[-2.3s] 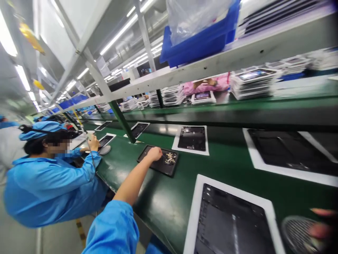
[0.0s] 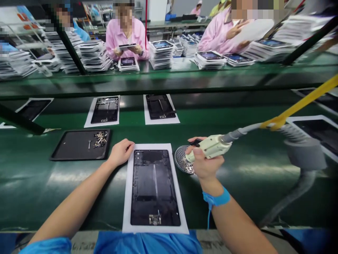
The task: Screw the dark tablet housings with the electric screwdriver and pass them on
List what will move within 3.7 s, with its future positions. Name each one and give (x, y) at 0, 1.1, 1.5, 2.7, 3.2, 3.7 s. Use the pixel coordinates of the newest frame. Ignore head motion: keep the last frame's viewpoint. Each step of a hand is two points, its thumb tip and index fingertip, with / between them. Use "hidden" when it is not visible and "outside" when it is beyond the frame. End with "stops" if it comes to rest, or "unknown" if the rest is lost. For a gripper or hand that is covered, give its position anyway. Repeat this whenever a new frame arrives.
pale green electric screwdriver: (211, 147) (207, 144) (146, 135) hidden hidden hidden
dark tablet housing on white sheet: (154, 186) (154, 186) (154, 186) (145, 155) (146, 163) (152, 158)
left hand: (132, 145)/(135, 148) (132, 143)/(135, 145) (133, 144)/(136, 147) (144, 148)/(144, 142) (158, 153)/(154, 153) (153, 130)/(150, 133)
right hand: (191, 145)/(194, 144) (189, 143)/(191, 139) (132, 139)/(133, 137) unknown

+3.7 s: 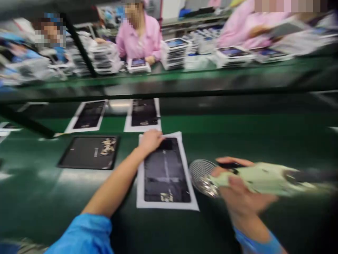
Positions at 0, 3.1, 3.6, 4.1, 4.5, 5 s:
pale green electric screwdriver: hidden hidden (252, 180) (253, 180) (241, 176) (240, 172)
dark tablet housing on white sheet: (165, 171) (163, 168) (163, 138) (154, 109) stops
dark tablet housing on white sheet: (144, 113) (144, 113) (144, 113) (115, 112) (114, 112) (128, 113)
left hand: (166, 138)/(163, 141) (140, 155)/(141, 157) (141, 132)/(142, 133) (132, 114)/(133, 115) (113, 132)/(119, 129) (125, 125)/(128, 126)

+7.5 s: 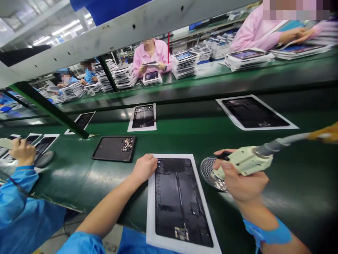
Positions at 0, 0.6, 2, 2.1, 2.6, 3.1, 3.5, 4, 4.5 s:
pale green electric screwdriver: (246, 161) (244, 161) (167, 143) (166, 143) (164, 144) (253, 154) (251, 159) stops
dark tablet housing on white sheet: (181, 200) (178, 195) (172, 198) (172, 198) (172, 198) (174, 195) (178, 187) (178, 162) (177, 162)
left hand: (155, 162)/(155, 166) (159, 162)/(158, 160) (154, 150)/(157, 154) (154, 150)/(157, 153) (154, 150)/(157, 153) (164, 156)/(165, 153) (174, 150)/(171, 153) (173, 136)/(173, 138) (173, 136)/(173, 138)
right hand: (219, 158)/(219, 162) (218, 158)/(222, 155) (155, 147)/(156, 143) (154, 146)/(156, 142) (150, 148)/(153, 145) (221, 150)/(228, 145) (223, 156)/(227, 151) stops

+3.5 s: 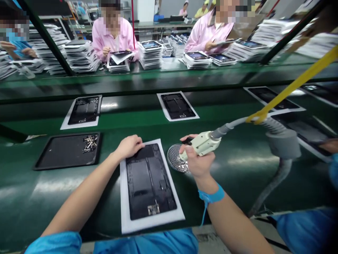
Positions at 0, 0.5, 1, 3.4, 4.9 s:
pale green electric screwdriver: (203, 144) (203, 145) (202, 144) hidden (194, 144)
dark tablet housing on white sheet: (148, 181) (147, 155) (146, 155) (122, 128) (109, 105)
dark tablet housing on white sheet: (177, 106) (177, 106) (177, 106) (177, 106) (156, 184)
left hand: (143, 143)/(141, 146) (143, 129)/(143, 131) (142, 129)/(143, 131) (109, 124)/(112, 126) (146, 213)/(146, 211)

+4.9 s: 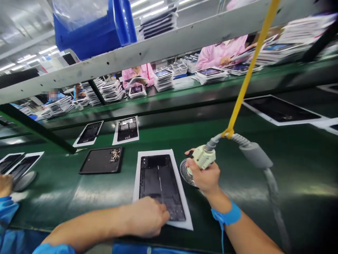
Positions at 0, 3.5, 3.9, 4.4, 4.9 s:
dark tablet housing on white sheet: (160, 185) (167, 199) (165, 199) stops

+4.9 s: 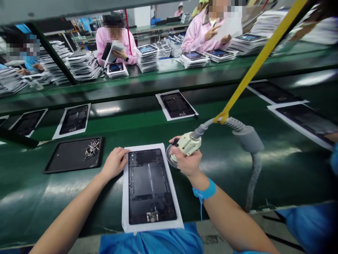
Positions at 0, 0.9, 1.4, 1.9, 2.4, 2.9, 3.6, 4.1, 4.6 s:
pale green electric screwdriver: (187, 144) (188, 145) (153, 139) (137, 139) (156, 134) (189, 143) (184, 145) (195, 147) (160, 171)
dark tablet housing on white sheet: (151, 185) (151, 189) (151, 189) (151, 189) (151, 189) (149, 186) (144, 162) (142, 164) (135, 165)
left hand: (126, 157)/(131, 153) (132, 158)/(133, 153) (128, 157)/(135, 154) (130, 157)/(135, 157) (128, 157)/(134, 155) (142, 150)/(141, 146) (139, 134)/(138, 137) (140, 136)/(139, 138) (142, 136)/(141, 138)
right hand: (172, 147)/(173, 144) (172, 147)/(175, 142) (139, 144)/(141, 137) (125, 144)/(127, 140) (141, 139)/(145, 133) (172, 145)/(175, 141) (169, 149)/(171, 142) (174, 149)/(177, 142) (148, 180)/(149, 166)

